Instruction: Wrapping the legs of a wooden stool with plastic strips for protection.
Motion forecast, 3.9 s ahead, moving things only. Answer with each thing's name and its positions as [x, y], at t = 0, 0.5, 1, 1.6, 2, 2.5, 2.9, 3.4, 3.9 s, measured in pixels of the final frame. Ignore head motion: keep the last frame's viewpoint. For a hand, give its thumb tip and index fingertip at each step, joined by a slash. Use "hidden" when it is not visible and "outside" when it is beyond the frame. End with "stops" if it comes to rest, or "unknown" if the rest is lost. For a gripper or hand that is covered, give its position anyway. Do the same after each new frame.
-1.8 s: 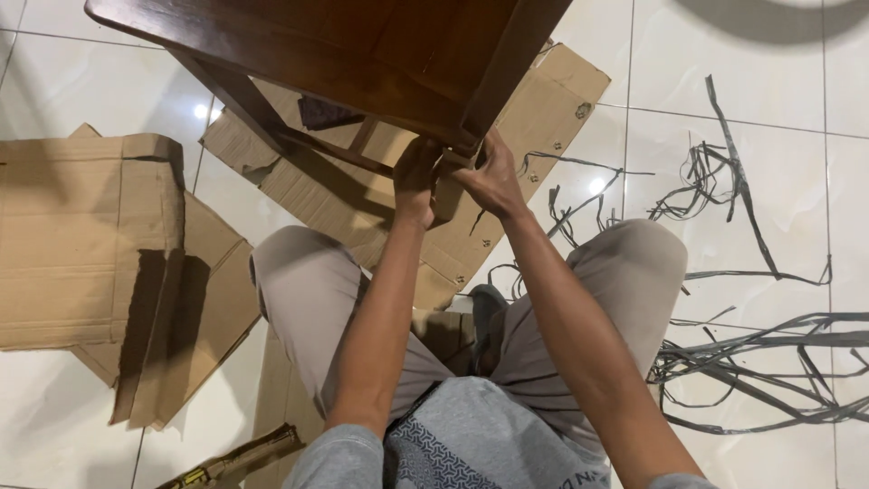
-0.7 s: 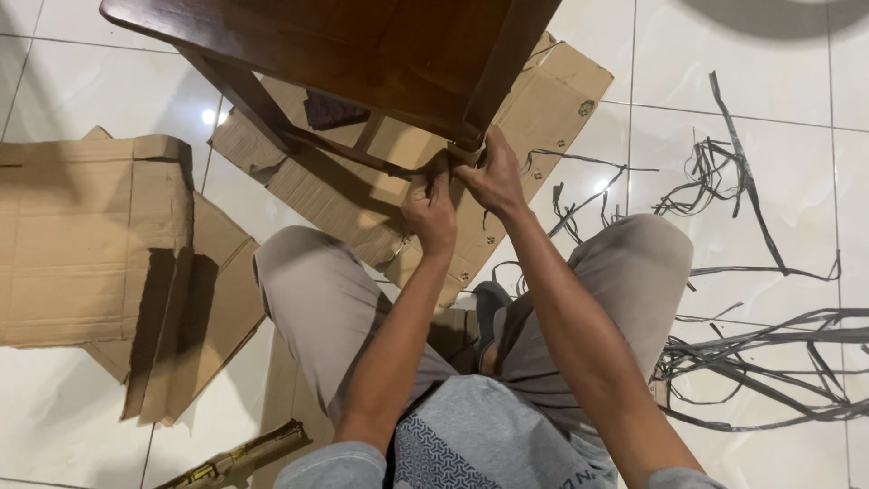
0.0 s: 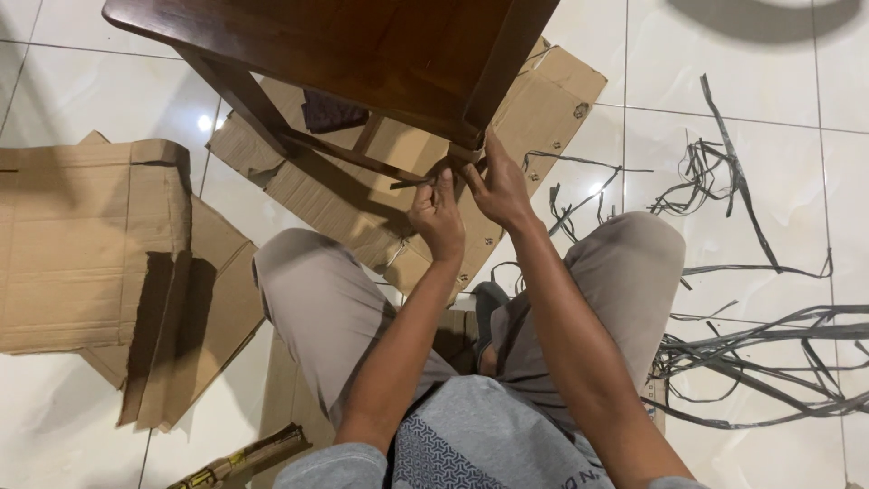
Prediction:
dark plastic strip: [421, 181] [437, 179] [459, 188] [456, 196] [456, 187] [451, 168] [444, 160] [458, 175] [462, 172]
left hand: [445, 173]/[451, 187] [450, 174]/[452, 176] [463, 193]/[461, 191] [457, 206]/[463, 205] [446, 187]/[452, 186] [429, 173]/[429, 164] [420, 153]/[419, 141] [442, 141]/[445, 135] [458, 143]/[467, 144]
right hand: [464, 167]/[484, 115] [472, 166]/[479, 165] [467, 177]/[467, 178] [468, 174]/[462, 179] [467, 175]/[460, 181] [465, 178]/[463, 187] [472, 173]/[473, 184] [490, 168]/[493, 171] [492, 166]/[497, 144]

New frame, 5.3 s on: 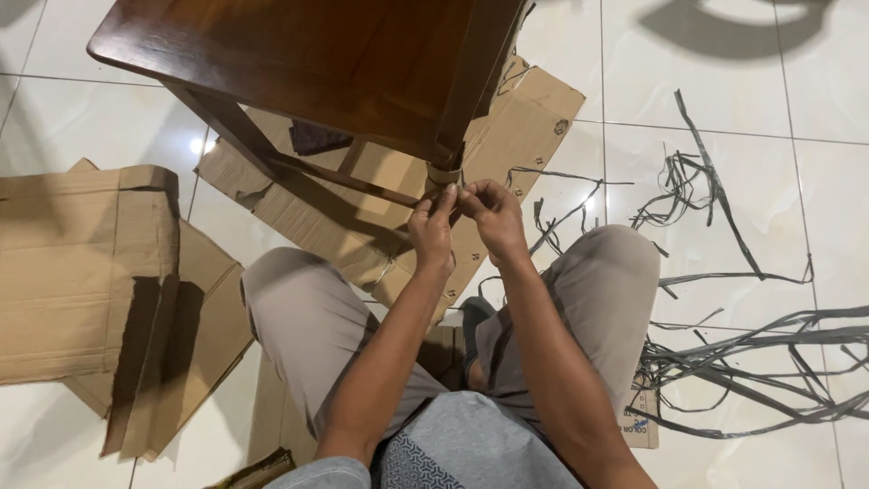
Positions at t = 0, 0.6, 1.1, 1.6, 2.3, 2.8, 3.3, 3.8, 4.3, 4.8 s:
dark plastic strip: [449, 187] [450, 193] [446, 195] [452, 190] [453, 195] [453, 200] [460, 205] [449, 192] stops
left hand: [450, 189]/[455, 189] [438, 200]/[447, 208] [441, 205]/[447, 211] [448, 206]/[449, 212] [448, 200]/[456, 206] [443, 205]/[445, 206] [454, 206]/[457, 205] [451, 213]/[454, 205] [446, 210]/[442, 203] [442, 195]/[439, 195]
right hand: [465, 192]/[467, 192] [466, 192]/[461, 192] [468, 195]/[462, 192] [458, 204]/[461, 201] [459, 215]/[459, 221] [459, 221]/[461, 229] [470, 219]/[471, 214] [454, 191]/[461, 190] [462, 198]/[456, 186] [457, 197]/[453, 190]

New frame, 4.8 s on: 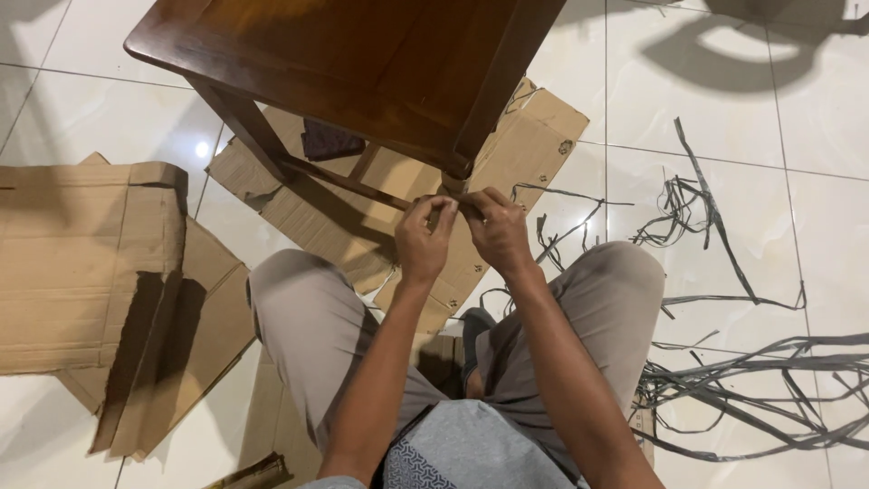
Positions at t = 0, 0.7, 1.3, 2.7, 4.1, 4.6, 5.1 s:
right hand: [464, 207]/[461, 199] [467, 204]/[468, 201] [465, 204]/[463, 194] [479, 197]/[482, 195] [479, 195]/[486, 196] [475, 200]/[477, 195] [470, 203]/[465, 198]

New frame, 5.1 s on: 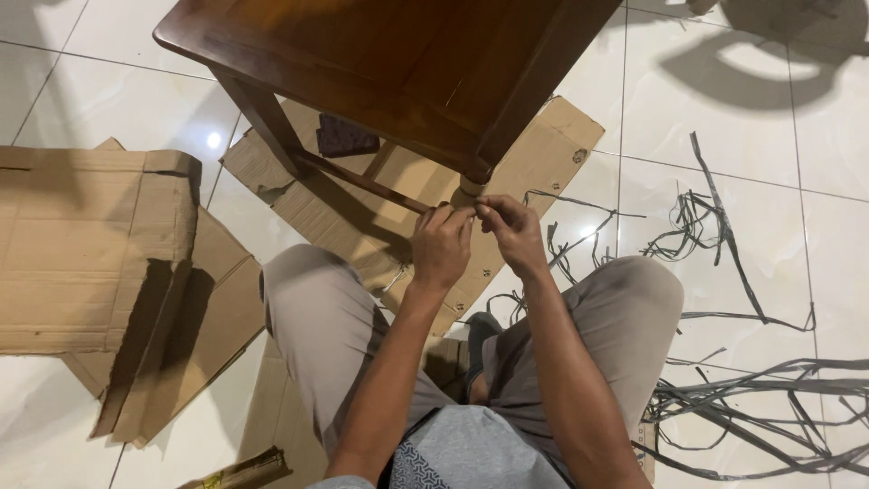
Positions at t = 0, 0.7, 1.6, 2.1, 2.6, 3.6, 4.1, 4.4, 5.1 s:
left hand: [468, 221]/[470, 209] [470, 204]/[463, 204] [469, 198]/[463, 202] [470, 201]/[465, 201] [469, 206]/[468, 202] [465, 205]/[465, 193] [465, 201]/[466, 194] [461, 198]/[459, 194] [455, 194]/[451, 192]

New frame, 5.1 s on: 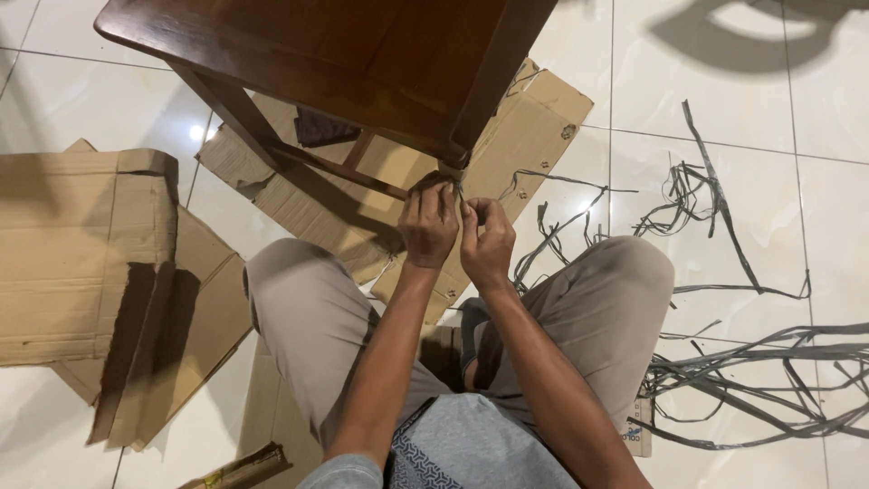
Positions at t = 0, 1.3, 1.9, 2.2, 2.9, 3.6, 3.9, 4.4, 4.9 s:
dark plastic strip: hidden hidden hidden hidden [534, 276] [539, 266] [498, 252] [491, 240] [489, 238]
dark plastic strip: [569, 220] [569, 220] [569, 220] [569, 220] [569, 220] [553, 213] [522, 193] stops
left hand: [447, 186]/[443, 184] [462, 193]/[464, 194] [436, 199]/[440, 198] [462, 228]/[466, 235] [499, 293]/[494, 288] [499, 274]/[495, 272] [498, 249]/[500, 256] [456, 227]/[458, 236] [486, 233]/[491, 233]
right hand: [468, 207]/[470, 208] [465, 208]/[469, 208] [469, 227]/[472, 233] [482, 247]/[488, 250] [541, 268]/[551, 262] [552, 240]/[550, 240] [507, 254]/[512, 248] [513, 240]/[512, 247] [498, 242]/[496, 254]

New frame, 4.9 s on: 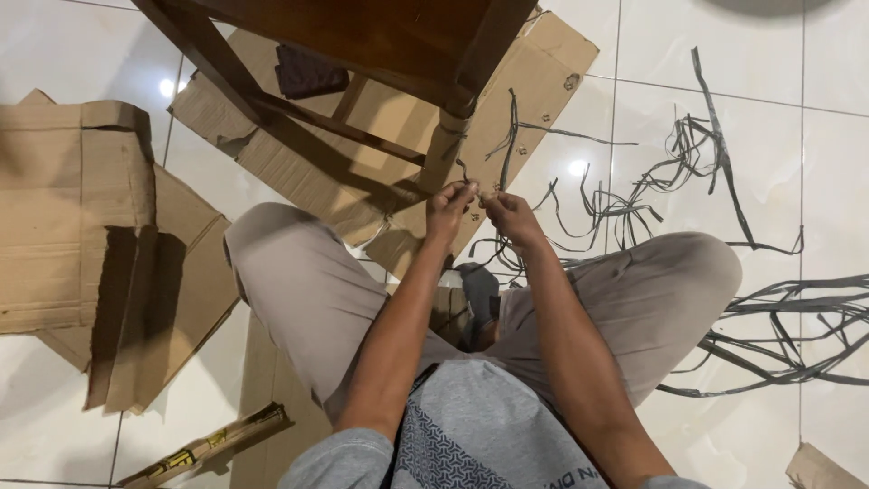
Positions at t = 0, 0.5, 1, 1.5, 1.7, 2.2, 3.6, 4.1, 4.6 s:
dark plastic strip: [475, 192] [475, 195] [488, 186] [498, 194] [492, 191] [485, 194] [491, 190] [465, 198] [454, 160]
left hand: [471, 187]/[477, 187] [472, 185]/[474, 184] [483, 193]/[481, 189] [492, 207]/[490, 197] [487, 190]/[484, 182] [477, 184]/[478, 183] [485, 190]/[482, 190] [444, 174]/[447, 173] [387, 140]/[396, 142]
right hand: [484, 195]/[482, 208] [484, 204]/[485, 210] [498, 190]/[495, 193] [504, 186]/[503, 189] [493, 194]/[495, 195] [495, 192]/[492, 199] [494, 193]/[492, 196] [478, 200]/[470, 204] [517, 165]/[510, 172]

